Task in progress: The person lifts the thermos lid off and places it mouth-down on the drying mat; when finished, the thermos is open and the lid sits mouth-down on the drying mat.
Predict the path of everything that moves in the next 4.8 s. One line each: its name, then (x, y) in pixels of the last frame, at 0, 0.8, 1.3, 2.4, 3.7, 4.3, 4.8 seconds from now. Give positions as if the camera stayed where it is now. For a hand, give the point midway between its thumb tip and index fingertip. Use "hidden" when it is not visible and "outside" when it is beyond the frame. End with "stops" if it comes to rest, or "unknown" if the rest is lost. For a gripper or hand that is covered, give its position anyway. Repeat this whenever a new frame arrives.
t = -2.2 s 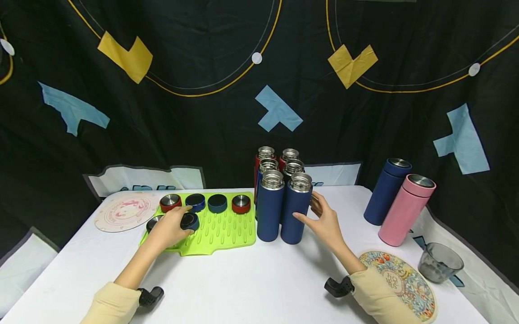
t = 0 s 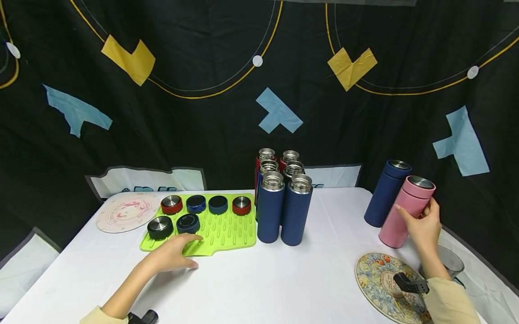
pink thermos body: (402, 218) (394, 223) (364, 236) (290, 236) (289, 235) (291, 234) (293, 239)
pink thermos lid with steel top: (419, 186) (409, 188) (374, 199) (264, 210) (251, 218) (252, 221) (252, 227)
left hand: (196, 251) (201, 242) (220, 243) (254, 212) (251, 219) (254, 221) (255, 228)
right hand: (406, 199) (395, 201) (362, 216) (268, 222) (261, 227) (263, 228) (264, 231)

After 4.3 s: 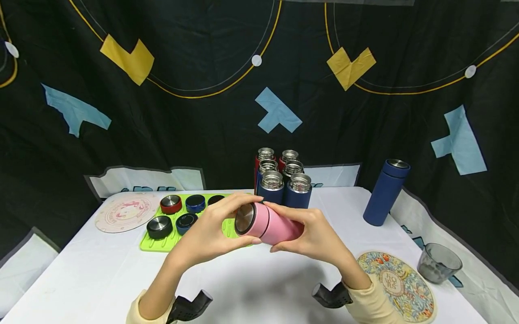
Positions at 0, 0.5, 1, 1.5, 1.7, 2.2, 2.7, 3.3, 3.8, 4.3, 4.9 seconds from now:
pink thermos body: (290, 233) (292, 238) (290, 229) (300, 248) (300, 246) (292, 233) (300, 248) (294, 234) (298, 242) (294, 235) (298, 242)
pink thermos lid with steel top: (251, 220) (252, 226) (250, 216) (256, 230) (256, 230) (252, 221) (256, 232) (253, 221) (253, 226) (253, 223) (253, 229)
left hand: (254, 220) (255, 227) (253, 213) (261, 232) (260, 234) (256, 218) (258, 233) (254, 218) (256, 227) (255, 222) (255, 231)
right hand: (263, 227) (263, 230) (262, 224) (268, 235) (269, 234) (264, 229) (270, 235) (265, 229) (266, 233) stops

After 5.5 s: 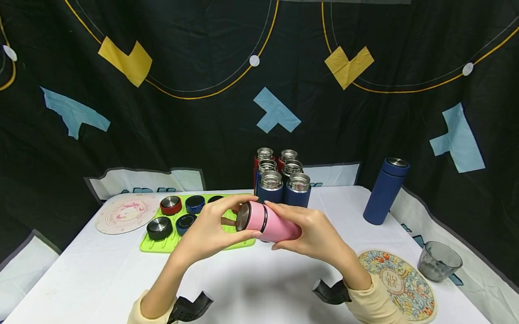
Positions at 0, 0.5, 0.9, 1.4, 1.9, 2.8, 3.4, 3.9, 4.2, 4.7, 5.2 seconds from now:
pink thermos body: (292, 230) (297, 242) (294, 235) (294, 236) (296, 239) (297, 240) (296, 225) (308, 213) (324, 203) (336, 191) (330, 185)
pink thermos lid with steel top: (250, 218) (252, 230) (251, 224) (250, 225) (251, 226) (251, 225) (241, 211) (224, 213) (217, 215) (212, 219) (213, 221)
left hand: (252, 217) (250, 232) (252, 223) (251, 224) (251, 226) (249, 225) (239, 210) (223, 212) (217, 215) (212, 217) (213, 219)
right hand: (264, 228) (265, 233) (264, 230) (265, 232) (265, 232) (266, 231) (275, 216) (295, 198) (316, 190) (331, 175) (327, 170)

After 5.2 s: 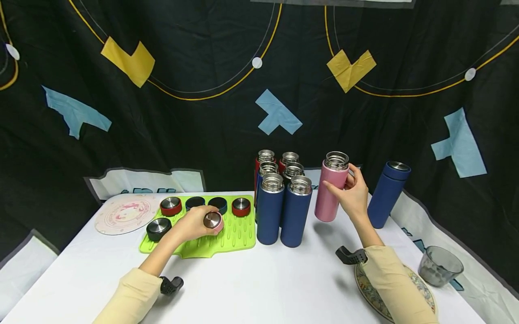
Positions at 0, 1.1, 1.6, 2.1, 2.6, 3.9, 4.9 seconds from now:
pink thermos body: (331, 188) (313, 184) stops
left hand: (213, 221) (215, 223) (214, 220) (206, 227) (194, 247) unknown
right hand: (329, 173) (310, 170) (307, 174) (314, 177) (342, 183) (384, 185) (379, 185)

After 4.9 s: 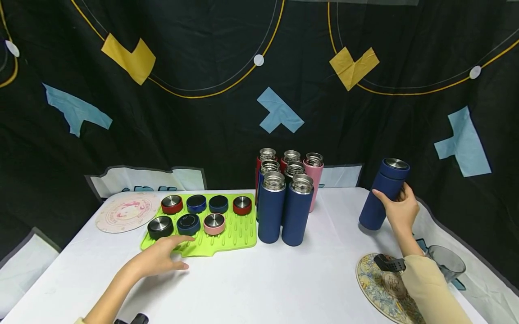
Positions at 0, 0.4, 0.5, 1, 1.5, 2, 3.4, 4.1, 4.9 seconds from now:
navy blue thermos body: (380, 201) (370, 207) (365, 210) (341, 229) (304, 236) (284, 230) (293, 240) (295, 231) (295, 234)
navy blue thermos lid with steel top: (395, 168) (385, 171) (380, 173) (347, 188) (299, 200) (264, 203) (250, 228) stops
left hand: (188, 250) (201, 237) (206, 233) (225, 230) (243, 220) (249, 208) (251, 231) (252, 220) (251, 225)
right hand: (381, 184) (371, 190) (367, 192) (338, 209) (297, 220) (269, 218) (266, 233) stops

